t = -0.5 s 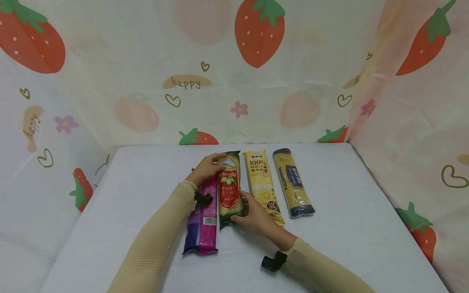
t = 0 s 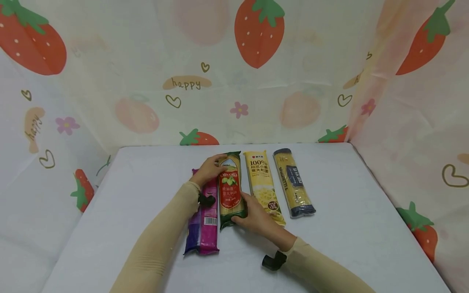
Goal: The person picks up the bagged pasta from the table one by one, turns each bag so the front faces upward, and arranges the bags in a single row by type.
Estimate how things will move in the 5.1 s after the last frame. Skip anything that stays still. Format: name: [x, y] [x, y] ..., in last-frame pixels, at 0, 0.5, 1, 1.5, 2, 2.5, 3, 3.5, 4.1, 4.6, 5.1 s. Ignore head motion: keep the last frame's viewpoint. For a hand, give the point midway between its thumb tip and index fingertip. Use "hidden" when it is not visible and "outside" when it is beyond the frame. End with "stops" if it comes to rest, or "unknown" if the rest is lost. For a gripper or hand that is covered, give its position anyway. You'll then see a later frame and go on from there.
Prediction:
purple and pink pasta bag: [203, 211] [203, 211] [203, 211] [203, 211] [203, 211] [202, 210] [201, 210] [201, 209] [202, 202] [206, 199] [210, 193]
left hand: [225, 160] [224, 160] [209, 159] [203, 168] [204, 172] [205, 173] [204, 173] [200, 172] [199, 165] [198, 157] [199, 157]
right hand: [233, 200] [234, 202] [225, 202] [209, 217] [203, 223] [199, 229] [200, 228] [201, 228] [205, 218] [209, 214] [214, 208]

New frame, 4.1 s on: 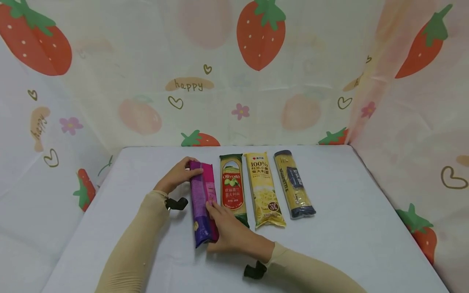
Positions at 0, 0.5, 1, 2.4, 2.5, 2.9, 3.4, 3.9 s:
purple and pink pasta bag: [204, 202] [207, 199] [211, 193] [213, 191] [212, 191] [209, 192] [203, 193] [200, 193]
left hand: [200, 166] [199, 157] [201, 157] [201, 155] [200, 155] [198, 156] stops
right hand: [206, 218] [211, 214] [215, 208] [220, 200] [222, 199] [220, 201] [210, 204] [205, 202]

